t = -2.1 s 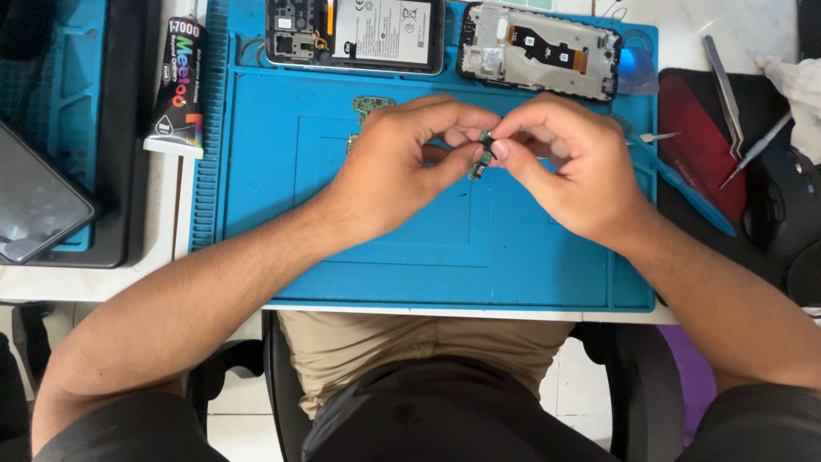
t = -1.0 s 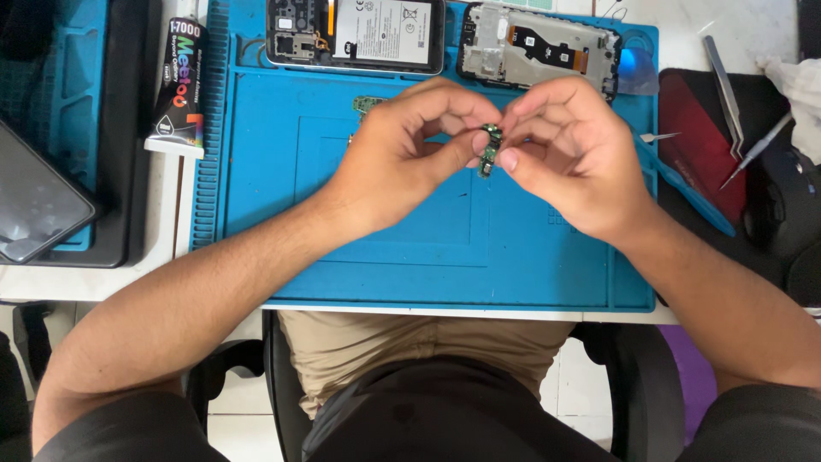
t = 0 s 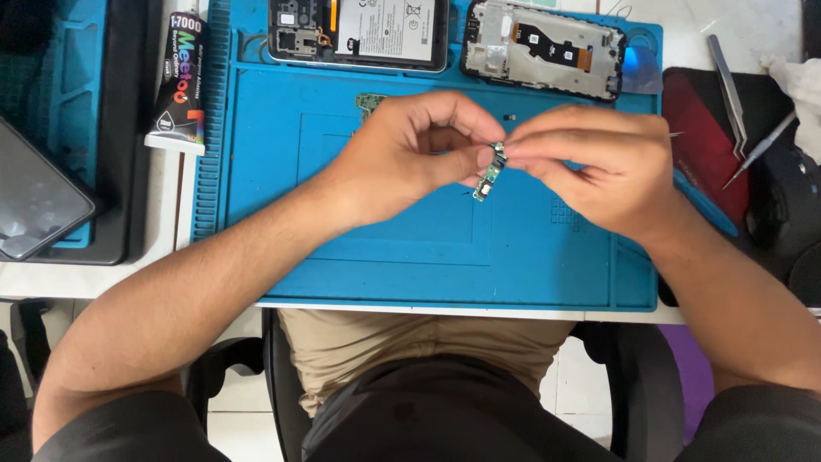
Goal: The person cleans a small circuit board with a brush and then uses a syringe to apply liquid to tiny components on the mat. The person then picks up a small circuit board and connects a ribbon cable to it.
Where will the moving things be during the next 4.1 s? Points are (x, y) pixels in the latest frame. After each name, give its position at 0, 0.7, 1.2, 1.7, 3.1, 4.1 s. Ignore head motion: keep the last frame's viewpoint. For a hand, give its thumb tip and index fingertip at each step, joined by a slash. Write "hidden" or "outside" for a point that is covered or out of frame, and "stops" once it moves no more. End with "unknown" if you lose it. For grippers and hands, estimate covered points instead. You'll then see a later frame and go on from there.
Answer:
small narrow green circuit board: (490, 171) (490, 167) (488, 169) (491, 159) (505, 137) (501, 135)
left hand: (485, 157)/(496, 143) (482, 155)/(490, 139) (485, 162)/(492, 146) (483, 147)/(493, 134) (484, 150)/(490, 133) (480, 144)/(487, 129)
right hand: (514, 152)/(513, 144) (511, 148)/(517, 139) (506, 150)/(511, 142) (509, 151)/(517, 140) (515, 160)/(514, 135) (545, 141)/(523, 135)

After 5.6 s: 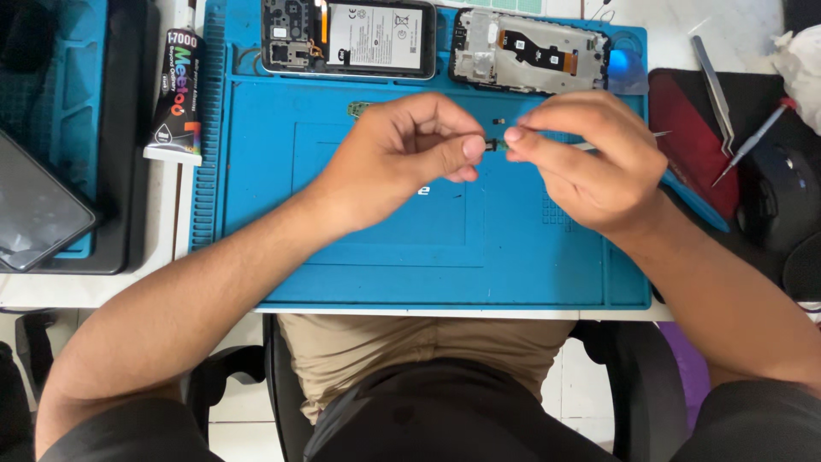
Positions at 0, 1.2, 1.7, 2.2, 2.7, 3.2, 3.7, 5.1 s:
small narrow green circuit board: (490, 145) (353, 87) (315, 136) (318, 127) (312, 131) (312, 131) (312, 131) hidden
phone housing with battery: (349, 37) (349, 37) (349, 37) (349, 37) (349, 37) (339, 14) (346, 18) (305, 46)
phone display frame with flex cable: (530, 54) (530, 54) (530, 54) (527, 61) (529, 58) (529, 53) (529, 56) outside
left hand: (472, 147)/(479, 139) (316, 93)/(322, 86) (278, 152)/(277, 149) (308, 149)/(297, 130) (297, 94)/(265, 47) (298, 61)/outside (299, 61)/outside (445, 84)/outside
right hand: (503, 143)/(512, 133) (533, 96)/(540, 72) (560, 86)/(582, 25) (548, 115)/(578, 9) (549, 114)/(580, 7) (547, 107)/(576, 9) (547, 110)/(573, 11) (560, 65)/outside

